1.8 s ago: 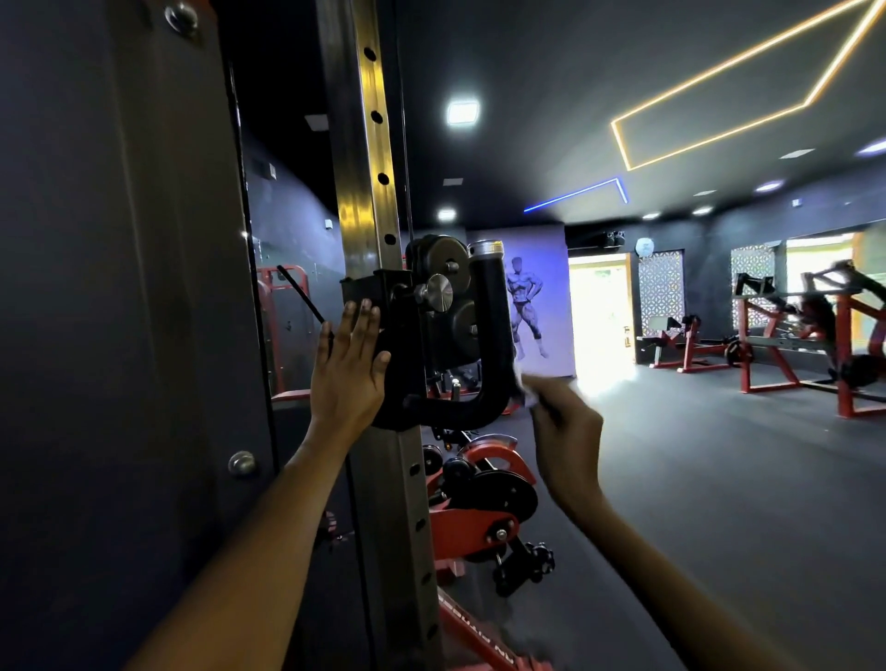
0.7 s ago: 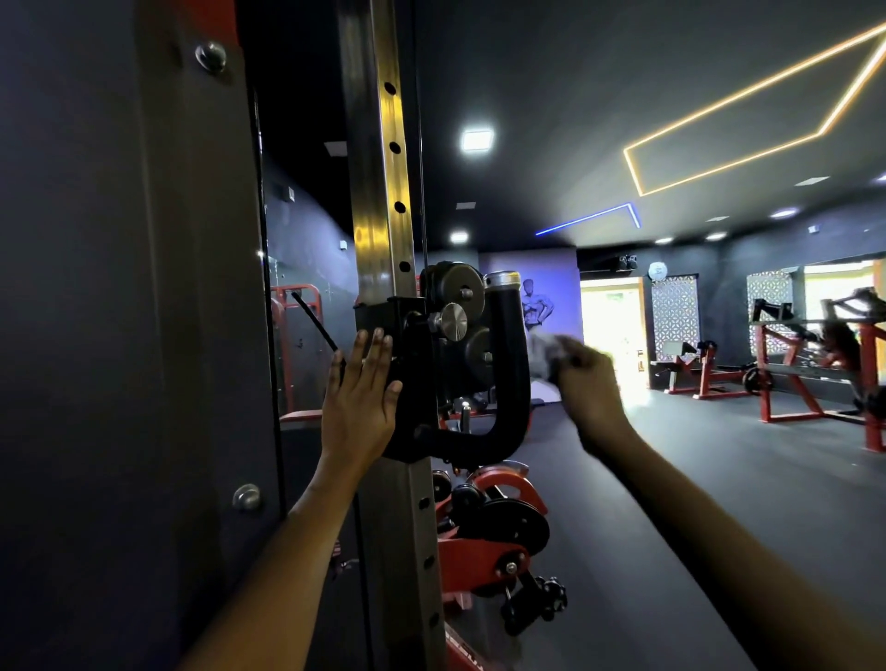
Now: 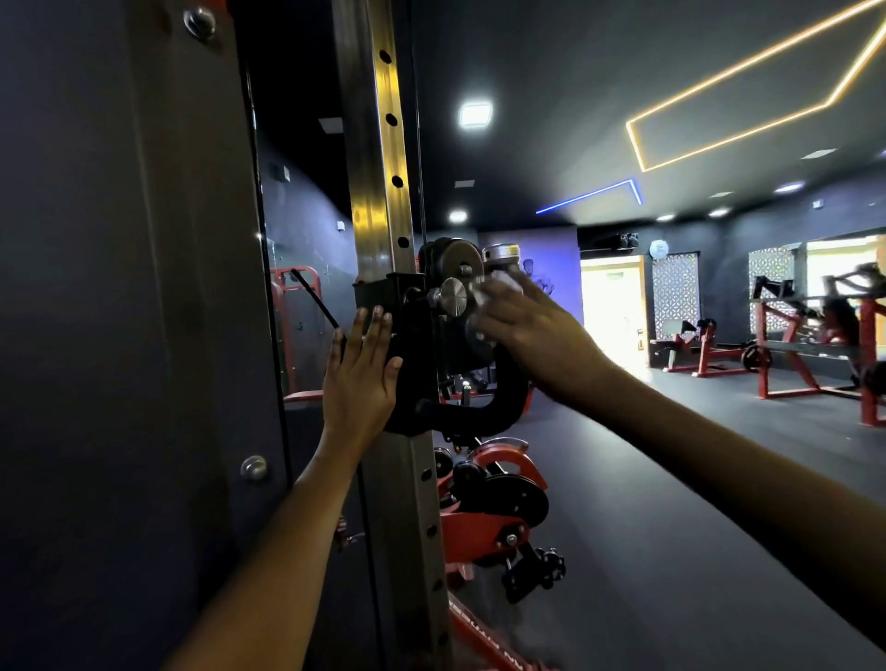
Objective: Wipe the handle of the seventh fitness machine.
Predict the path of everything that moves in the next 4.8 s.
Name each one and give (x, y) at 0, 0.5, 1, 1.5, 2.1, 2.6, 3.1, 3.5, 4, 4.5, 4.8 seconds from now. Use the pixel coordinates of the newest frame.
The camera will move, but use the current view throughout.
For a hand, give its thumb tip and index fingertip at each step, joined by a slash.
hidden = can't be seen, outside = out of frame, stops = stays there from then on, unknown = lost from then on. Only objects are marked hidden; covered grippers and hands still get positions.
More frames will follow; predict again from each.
small white cleaning wipe: (489, 291) (485, 395) (498, 337) (514, 268) (491, 364) (510, 398) (529, 432) (536, 388) (515, 333) (517, 401) (452, 448)
right hand: (498, 328)/(470, 312) (495, 436)/(476, 423) (437, 451)/(430, 416) (502, 298)/(495, 286) (515, 398)/(501, 379) (422, 422)/(421, 413) (549, 451)/(531, 421) (539, 393)/(537, 358) (532, 371)/(520, 321) (524, 445)/(531, 388) (453, 454)/(446, 439)

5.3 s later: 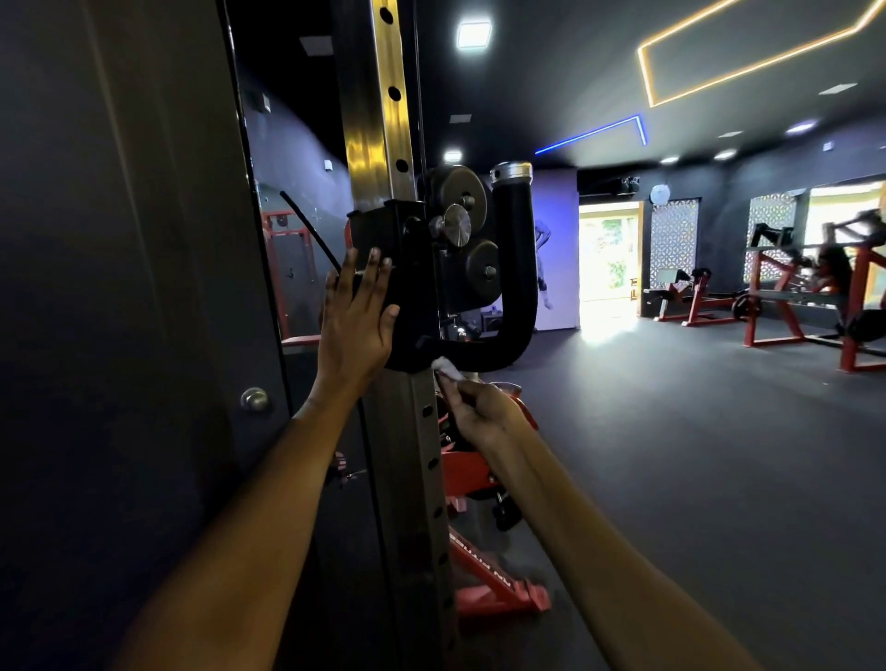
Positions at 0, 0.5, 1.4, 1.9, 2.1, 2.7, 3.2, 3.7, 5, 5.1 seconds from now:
small white cleaning wipe: (446, 369) (561, 242) (485, 328) (436, 335) (420, 338) hidden hidden (500, 172) (438, 374) (452, 378)
right hand: (449, 380)/(440, 368) (571, 239)/(564, 217) (493, 354)/(481, 339) (459, 332)/(454, 338) (431, 330)/(434, 332) (481, 374)/(473, 362) (468, 382)/(464, 366) (528, 192)/(510, 177) (458, 381)/(449, 362) (475, 383)/(468, 364)

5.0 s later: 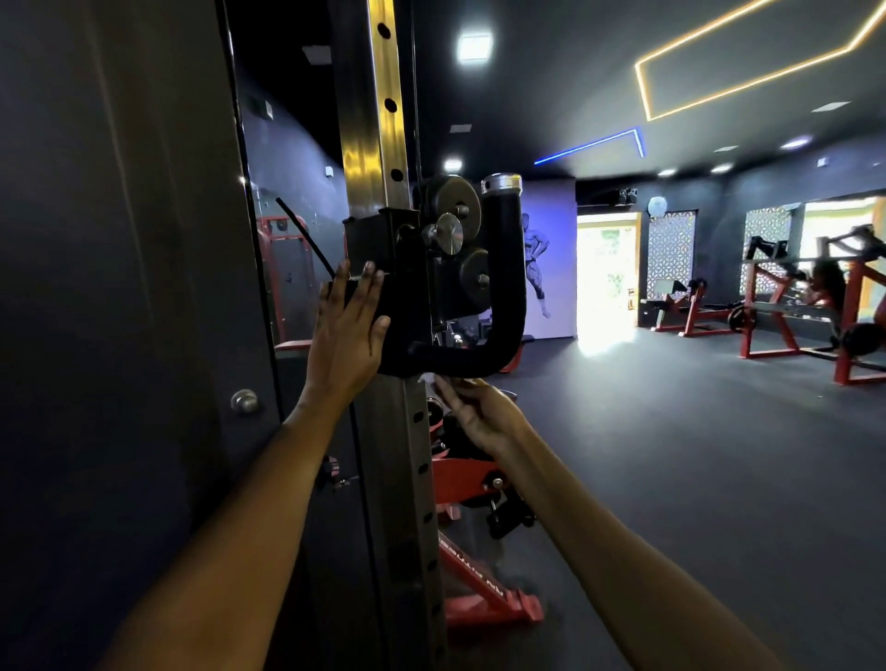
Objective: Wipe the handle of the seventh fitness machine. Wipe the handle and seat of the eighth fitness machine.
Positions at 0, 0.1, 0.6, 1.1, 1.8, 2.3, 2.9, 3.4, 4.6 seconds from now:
small white cleaning wipe: (429, 379) (443, 384) (552, 403) (750, 490) (840, 535) (740, 448) (649, 383) (587, 361) (466, 344)
left hand: (381, 313)/(372, 269) (381, 313)/(371, 269) (408, 365)/(384, 324) (651, 498)/(609, 472) (791, 545)/(756, 526) (722, 454)/(699, 447) (640, 394)/(627, 393) (582, 366)/(573, 367) (467, 366)/(457, 368)
right hand: (449, 386)/(441, 367) (466, 388)/(459, 369) (555, 421)/(553, 419) (778, 490)/(770, 489) (871, 535)/(860, 533) (756, 446)/(756, 449) (657, 381)/(659, 384) (594, 360)/(593, 363) (468, 345)/(466, 344)

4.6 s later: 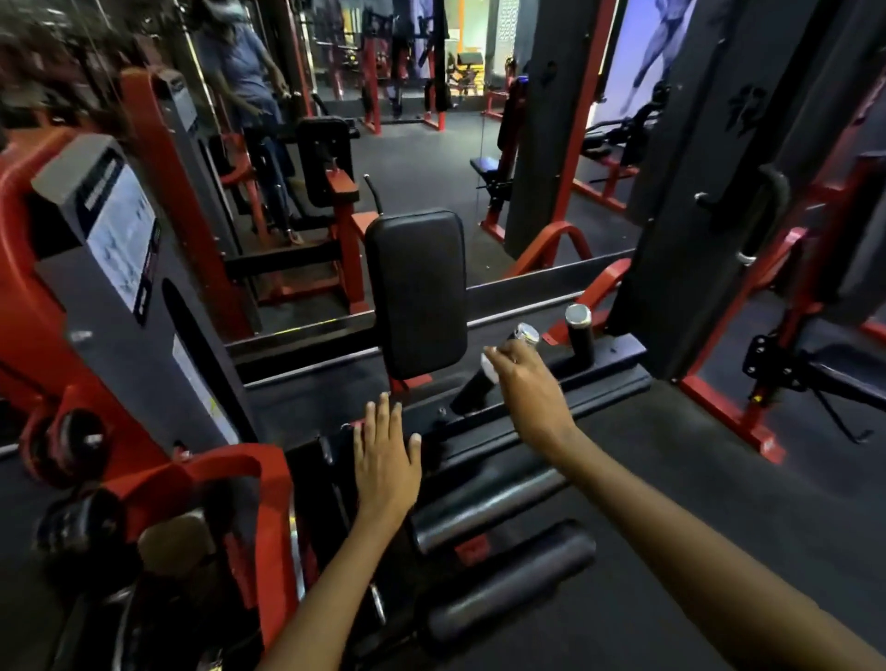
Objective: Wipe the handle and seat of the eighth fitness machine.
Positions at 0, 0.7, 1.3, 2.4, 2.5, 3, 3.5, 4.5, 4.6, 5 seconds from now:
small white cleaning wipe: (490, 365) hidden hidden hidden (452, 404) (493, 395) (489, 404) (495, 342) (467, 381) (475, 373)
right hand: (491, 375)/(492, 365) (500, 365)/(492, 361) (471, 380)/(464, 375) (464, 401)/(471, 408) (463, 419)/(464, 419) (493, 405)/(491, 400) (492, 398)/(483, 400) (508, 354)/(507, 352) (479, 398)/(481, 395) (484, 346)/(485, 351)

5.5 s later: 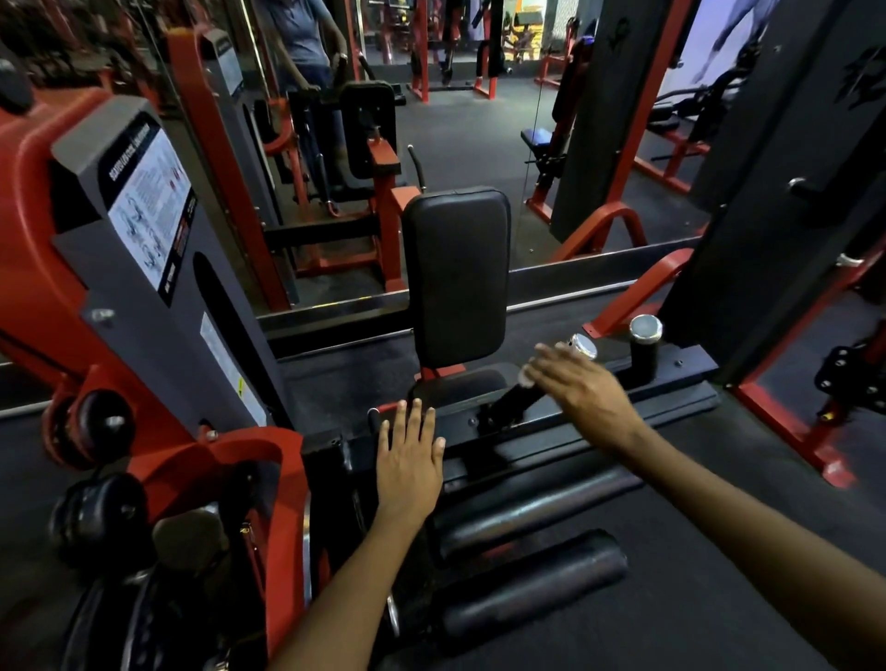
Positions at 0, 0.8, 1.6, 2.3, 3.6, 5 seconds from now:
small white cleaning wipe: (527, 375) hidden (461, 417) hidden (545, 384) (522, 421)
right hand: (553, 383)/(533, 368) (508, 444)/(490, 424) (468, 415)/(458, 416) (535, 351)/(534, 355) (540, 402)/(531, 388) (513, 424)/(514, 431)

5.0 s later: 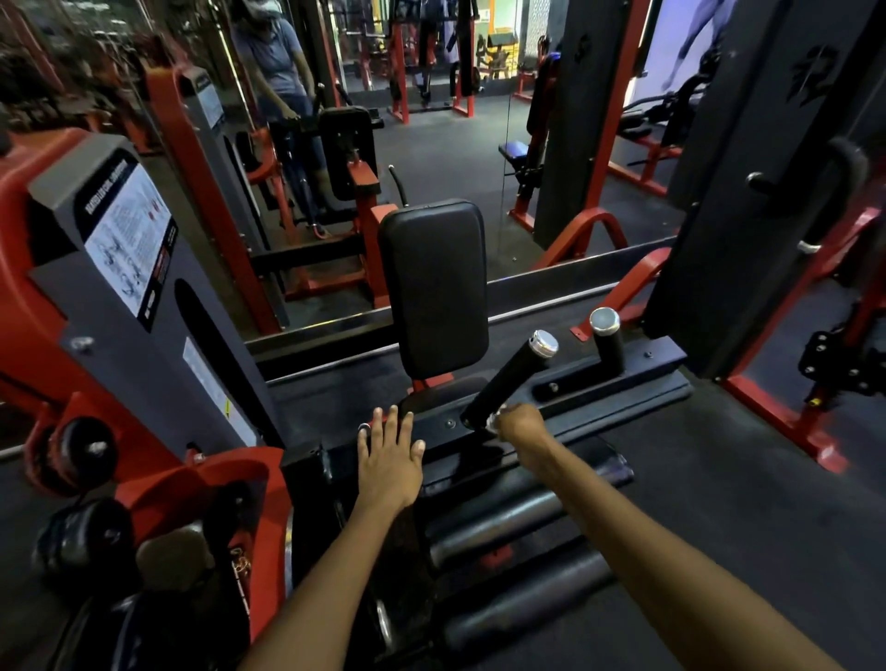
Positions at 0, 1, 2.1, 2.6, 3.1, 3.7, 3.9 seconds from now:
small white cleaning wipe: (496, 419) (487, 425) (590, 425) (606, 307) (618, 306) (616, 335) (628, 344)
left hand: (416, 435)/(404, 407) (417, 436)/(403, 406) (494, 478)/(484, 438) (537, 392)/(508, 369) stops
right hand: (487, 423)/(488, 430) (490, 439)/(483, 438) (593, 435)/(584, 435) (617, 311)/(606, 305) (628, 319)/(621, 307) (629, 354)/(618, 332) (645, 355)/(626, 333)

